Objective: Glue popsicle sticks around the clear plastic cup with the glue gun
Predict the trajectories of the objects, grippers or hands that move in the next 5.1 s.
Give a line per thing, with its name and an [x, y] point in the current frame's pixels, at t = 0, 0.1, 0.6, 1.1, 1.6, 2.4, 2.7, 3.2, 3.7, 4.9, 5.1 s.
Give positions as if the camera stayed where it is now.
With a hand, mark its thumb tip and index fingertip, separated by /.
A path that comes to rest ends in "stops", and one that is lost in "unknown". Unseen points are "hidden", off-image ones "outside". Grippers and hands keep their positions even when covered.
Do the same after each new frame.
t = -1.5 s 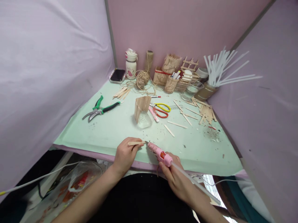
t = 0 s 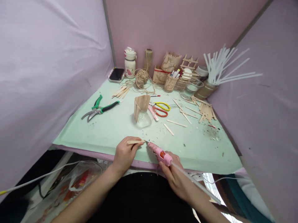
pink hot glue gun: [161, 153] [161, 153] [160, 153] [160, 152] [159, 151] [160, 151] [160, 152] [161, 152] [161, 152] [172, 156] [174, 157]
left hand: [142, 142]/[142, 141] [142, 142]/[142, 141] [142, 142]/[142, 141] [141, 142]/[142, 141] [141, 142]/[142, 141] [141, 142]/[142, 141] [141, 142]/[142, 141] [142, 141]/[142, 141] [142, 141]/[143, 141] [144, 138]/[142, 137] [149, 138]/[147, 137]

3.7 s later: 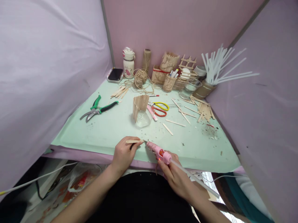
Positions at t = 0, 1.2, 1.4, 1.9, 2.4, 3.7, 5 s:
pink hot glue gun: [160, 152] [171, 156] [173, 157] [171, 158] [178, 152] [181, 136] [181, 140]
wooden popsicle stick: [135, 142] [133, 138] [136, 139] [136, 142] [134, 139] [145, 136] [154, 142]
left hand: [141, 141]/[142, 141] [142, 137]/[141, 137] [148, 137]/[146, 137] [148, 140]/[147, 138] [145, 137]/[144, 135] [148, 137]/[147, 135] [156, 142]/[160, 143]

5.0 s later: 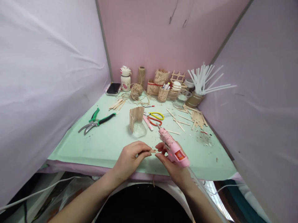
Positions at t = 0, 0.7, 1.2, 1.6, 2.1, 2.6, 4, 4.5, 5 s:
pink hot glue gun: [174, 148] [173, 149] [176, 146] [169, 152] [153, 158] [151, 159] [155, 156] stops
wooden popsicle stick: [149, 152] [152, 153] [139, 139] [136, 137] [132, 140] stops
left hand: [151, 152]/[155, 152] [150, 153]/[155, 152] [135, 134]/[135, 132] [133, 134]/[131, 133] [134, 140]/[134, 138] [133, 142]/[132, 140] [132, 142]/[131, 140] stops
right hand: [157, 153]/[159, 145] [158, 151]/[158, 143] [163, 148]/[162, 147] [159, 154]/[156, 146] [149, 159]/[150, 158] [147, 160]/[151, 163] [152, 157]/[155, 161] [152, 157]/[155, 161] [153, 157]/[150, 153]

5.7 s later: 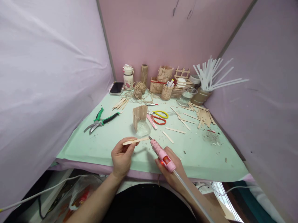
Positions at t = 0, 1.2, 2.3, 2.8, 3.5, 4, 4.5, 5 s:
pink hot glue gun: [162, 155] [161, 158] [160, 158] [161, 158] [162, 157] [170, 154] [175, 149] [174, 148]
wooden popsicle stick: [136, 141] [135, 141] [135, 141] [135, 141] [135, 140] [133, 143] [143, 151] [143, 153]
left hand: [135, 142]/[134, 140] [135, 142]/[134, 140] [135, 142]/[134, 140] [134, 142]/[133, 140] [133, 142]/[132, 140] [133, 144]/[132, 142] [139, 157]/[144, 154] [140, 159]/[144, 155]
right hand: [157, 158]/[154, 147] [155, 160]/[152, 153] [154, 160]/[151, 155] [156, 159]/[152, 146] [157, 158]/[154, 152] [162, 155]/[161, 154] [171, 151]/[168, 159] [171, 147]/[169, 158]

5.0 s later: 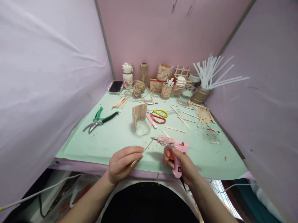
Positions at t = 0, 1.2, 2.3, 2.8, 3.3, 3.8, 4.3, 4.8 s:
pink hot glue gun: [173, 147] [174, 147] hidden [164, 166] stops
left hand: [139, 158]/[144, 154] [138, 159]/[142, 154] [140, 150]/[138, 148] stops

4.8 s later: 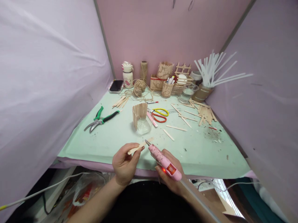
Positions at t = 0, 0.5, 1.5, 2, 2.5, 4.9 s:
left hand: [140, 149]/[138, 146] [140, 149]/[138, 146] [141, 149]/[139, 147] [141, 150]/[139, 147] [140, 149]/[138, 147] [133, 149]/[130, 147]
right hand: [157, 164]/[150, 155] [156, 165]/[149, 151] [155, 166]/[150, 156] [154, 169]/[150, 161] [154, 170]/[153, 167] unknown

